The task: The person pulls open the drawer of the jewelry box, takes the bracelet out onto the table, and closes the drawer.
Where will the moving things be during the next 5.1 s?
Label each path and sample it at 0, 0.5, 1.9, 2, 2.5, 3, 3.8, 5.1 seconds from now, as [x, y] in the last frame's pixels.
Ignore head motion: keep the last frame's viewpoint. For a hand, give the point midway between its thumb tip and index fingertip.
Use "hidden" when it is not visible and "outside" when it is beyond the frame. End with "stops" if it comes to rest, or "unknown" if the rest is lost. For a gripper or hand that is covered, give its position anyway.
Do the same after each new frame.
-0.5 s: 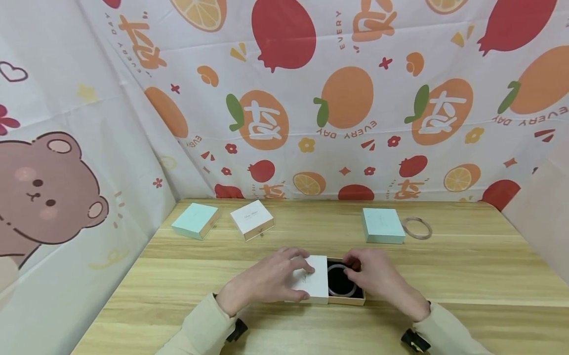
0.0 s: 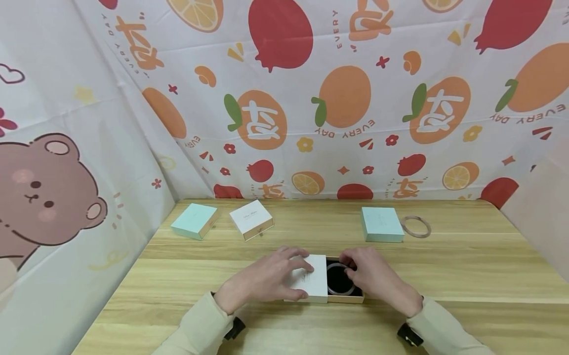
translucent mauve bracelet: [340, 279] [340, 280] [350, 278] [349, 278] [349, 277] [349, 275] [350, 260] [347, 244]
right hand: [329, 269] [330, 268] [344, 268] [344, 268] [345, 268] [344, 266] [347, 253] [343, 237]

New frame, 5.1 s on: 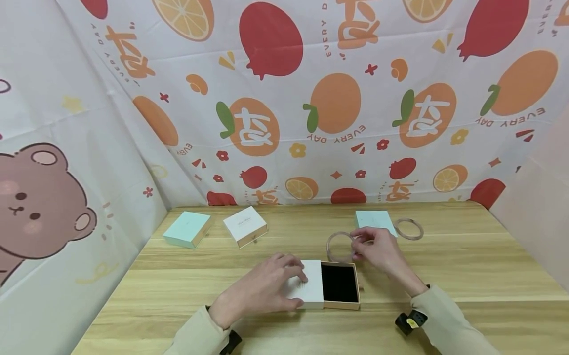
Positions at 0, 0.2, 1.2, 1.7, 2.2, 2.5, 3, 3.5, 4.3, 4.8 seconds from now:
translucent mauve bracelet: [341, 248] [341, 246] [342, 240] [339, 241] [337, 244] [335, 243] [336, 239] [338, 235] stops
right hand: [337, 241] [336, 237] [333, 237] [331, 237] [331, 245] [328, 247] [326, 248] [328, 246] [328, 248] [342, 267]

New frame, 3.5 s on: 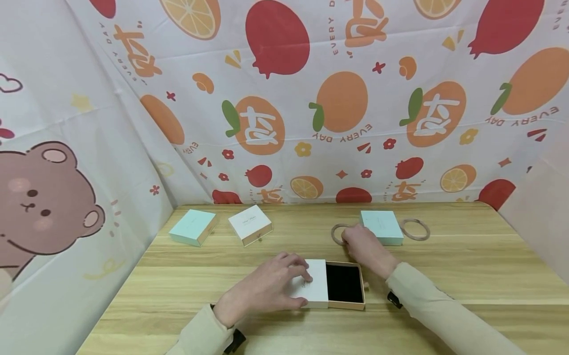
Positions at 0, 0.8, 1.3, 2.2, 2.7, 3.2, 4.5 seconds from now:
right hand: [333, 246] [333, 247] [347, 267] [350, 284] [349, 279] [349, 279] [343, 280]

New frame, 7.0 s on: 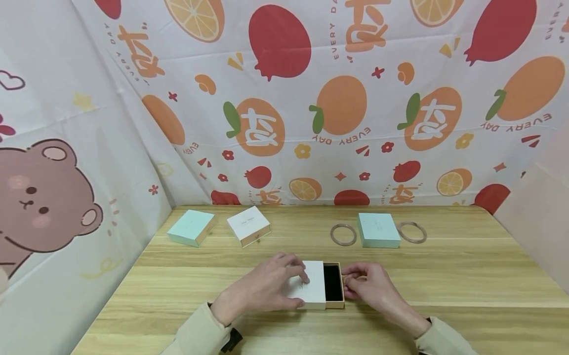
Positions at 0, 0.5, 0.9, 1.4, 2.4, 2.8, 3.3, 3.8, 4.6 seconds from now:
right hand: [329, 280] [327, 280] [325, 280] [325, 279] [319, 280] [315, 280] stops

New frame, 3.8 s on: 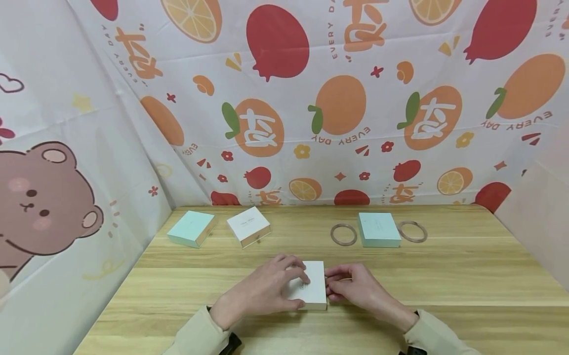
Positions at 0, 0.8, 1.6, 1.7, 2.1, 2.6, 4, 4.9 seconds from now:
white jewelry box with drawer: [309, 285] [310, 285] [310, 247] [310, 243] [311, 233] stops
white jewelry box with drawer: [249, 226] [249, 226] [249, 226] [249, 226] [249, 226] [249, 226] [249, 225] [255, 250]
left hand: [291, 297] [292, 295] [294, 257] [295, 252] [296, 241] [300, 239] [230, 241] [235, 265]
right hand: [310, 282] [312, 281] [331, 276] [332, 276] [334, 275] stops

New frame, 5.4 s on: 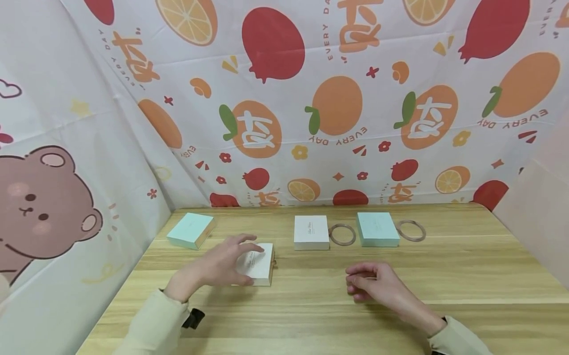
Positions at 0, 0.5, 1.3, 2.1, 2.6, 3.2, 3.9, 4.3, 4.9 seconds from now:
white jewelry box with drawer: [256, 263] [255, 264] [264, 277] [266, 281] [269, 285] [273, 288] [275, 289] [285, 289] [285, 290]
left hand: [242, 270] [240, 270] [250, 285] [252, 288] [254, 292] [258, 296] [263, 297] [272, 297] [272, 297]
right hand: [333, 279] [332, 279] [331, 280] [330, 280] [325, 280] [305, 281] [290, 289] stops

